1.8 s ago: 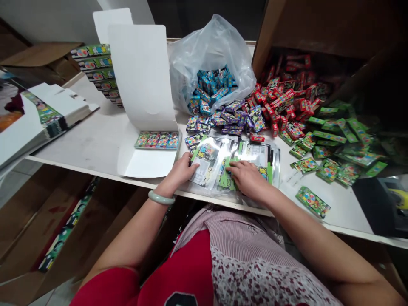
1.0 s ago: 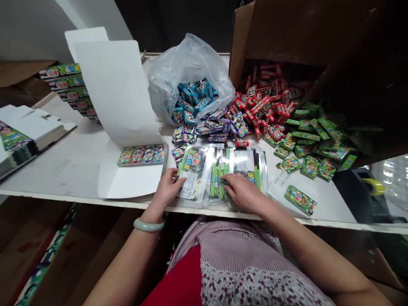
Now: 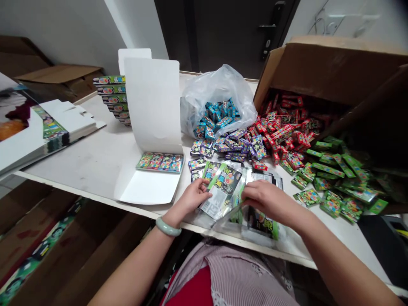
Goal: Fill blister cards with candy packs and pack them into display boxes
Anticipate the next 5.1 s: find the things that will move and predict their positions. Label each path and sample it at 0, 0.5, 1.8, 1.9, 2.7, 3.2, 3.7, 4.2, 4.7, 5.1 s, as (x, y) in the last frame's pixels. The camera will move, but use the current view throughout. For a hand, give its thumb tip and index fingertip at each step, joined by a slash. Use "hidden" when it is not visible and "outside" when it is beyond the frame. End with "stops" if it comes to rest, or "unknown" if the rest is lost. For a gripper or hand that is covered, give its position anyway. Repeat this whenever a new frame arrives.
black and green printed blister card: (231, 217) (251, 182) (260, 171) (267, 169) (258, 183) (257, 194) (264, 202) (256, 196) (259, 212) (251, 206)
clear printed blister card: (220, 190) (215, 186) (208, 191) (208, 191) (213, 188) (219, 193) (219, 188) (220, 181) stops
left hand: (211, 195)/(209, 186) (212, 187)/(207, 185) (219, 156)/(217, 153) (214, 157)/(210, 154) (206, 181)/(206, 172) (219, 177)/(215, 171) (231, 198)/(236, 187) (249, 191)/(243, 177) (250, 201)/(253, 191) (245, 198)/(252, 187)
right hand: (242, 201)/(243, 203) (261, 184)/(263, 185) (267, 178)/(269, 174) (273, 175)/(273, 171) (272, 193)/(269, 193) (261, 191)/(257, 190) (259, 202)/(255, 192) (266, 200)/(263, 190) (278, 192)/(278, 177) (264, 193)/(266, 182)

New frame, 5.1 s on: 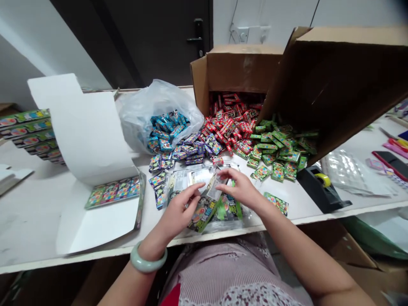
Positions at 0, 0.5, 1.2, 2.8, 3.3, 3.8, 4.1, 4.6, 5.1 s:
black and green printed blister card: (207, 202) (204, 221) (203, 200) (203, 208) (211, 231) (210, 233) (203, 236) (206, 232) (203, 238)
left hand: (199, 198)/(205, 185) (204, 200)/(208, 190) (197, 203)/(198, 184) (188, 188)/(189, 183) (195, 206)/(190, 188) (195, 207)/(198, 206) (194, 199)/(195, 201) (196, 203)/(193, 203) (193, 202)/(192, 207)
right hand: (216, 187)/(216, 176) (212, 190)/(213, 177) (211, 195)/(205, 192) (212, 218)/(217, 213) (225, 210)/(227, 190) (223, 201)/(221, 202) (212, 196)/(216, 202) (213, 203)/(215, 202) (208, 201)/(213, 206)

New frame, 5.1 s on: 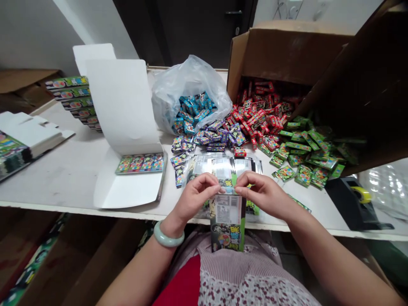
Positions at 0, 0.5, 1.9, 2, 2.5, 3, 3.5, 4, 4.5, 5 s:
black and green printed blister card: (228, 222) (229, 222) (239, 214) (237, 216) (230, 216) (225, 194) (222, 180) (221, 181) (224, 178) (228, 187)
green candy pack: hidden hidden hidden hidden hidden hidden (288, 166) (284, 155) (295, 164) (259, 187)
left hand: (220, 186)/(218, 191) (222, 198)/(222, 196) (232, 187)/(230, 188) (231, 188)/(230, 188) (230, 190)/(226, 188) unknown
right hand: (235, 188)/(239, 194) (245, 201)/(241, 200) (269, 186)/(271, 190) (247, 185)/(251, 188) (231, 183)/(235, 185) (264, 168)/(260, 169) (286, 168)/(292, 164) (288, 156)/(288, 152) (287, 176)/(287, 153) (262, 195)/(247, 173)

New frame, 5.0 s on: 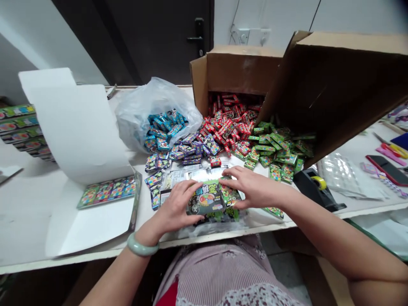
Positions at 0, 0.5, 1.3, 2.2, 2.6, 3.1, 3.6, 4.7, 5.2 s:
black and green printed blister card: (203, 201) (200, 202) (196, 196) (182, 194) (185, 198) (193, 200) (198, 204) (187, 197) (183, 197)
red candy pack: (215, 162) (215, 162) (215, 162) (224, 174) (224, 184) (218, 191) (222, 196) hidden hidden
purple candy pack: hidden hidden hidden hidden hidden (206, 143) (206, 143) (207, 142) (217, 176)
left hand: (201, 216)/(203, 184) (201, 219)/(199, 186) (200, 211)/(195, 184) (189, 206)/(181, 180) (191, 211)/(183, 184) (196, 217)/(193, 185) (199, 220)/(196, 186) (190, 212)/(184, 183) (188, 213)/(181, 184)
right hand: (234, 203)/(218, 184) (230, 210)/(218, 187) (216, 191)/(213, 179) (229, 163)/(226, 161) (224, 190)/(222, 172) (228, 204)/(212, 188) (218, 212)/(207, 183) (212, 154)/(208, 144) (219, 191)/(217, 178)

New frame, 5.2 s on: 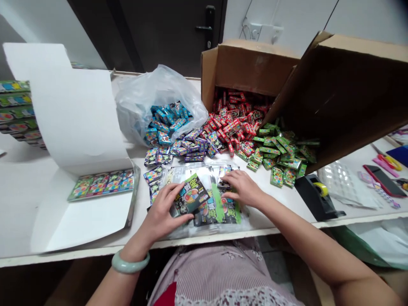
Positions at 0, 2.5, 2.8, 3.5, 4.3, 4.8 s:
black and green printed blister card: (187, 196) hidden (198, 193) (195, 196) (186, 197) (187, 197)
blue candy pack: hidden hidden hidden (180, 130) (222, 158) (227, 181)

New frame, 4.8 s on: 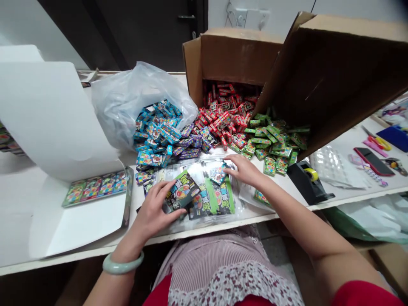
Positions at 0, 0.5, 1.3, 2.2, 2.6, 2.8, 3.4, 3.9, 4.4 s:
black and green printed blister card: (178, 193) (190, 193) (197, 200) (198, 194) (208, 213) (209, 221) (209, 225) stops
blue candy pack: (219, 174) (225, 176) (224, 196) hidden hidden hidden hidden hidden hidden
left hand: (184, 206)/(178, 179) (191, 208)/(189, 180) (197, 220)/(199, 188) (200, 211)/(192, 182) (200, 204)/(189, 179) (197, 206)/(196, 191) (202, 195)/(199, 194) (199, 211)/(203, 207) (197, 205)/(199, 196)
right hand: (221, 171)/(221, 160) (230, 191)/(219, 168) (236, 205)/(216, 189) (216, 200)/(211, 181) (220, 188)/(223, 176) (220, 194)/(217, 191) (211, 195)/(215, 192) (217, 205)/(216, 204) (219, 200)/(214, 201)

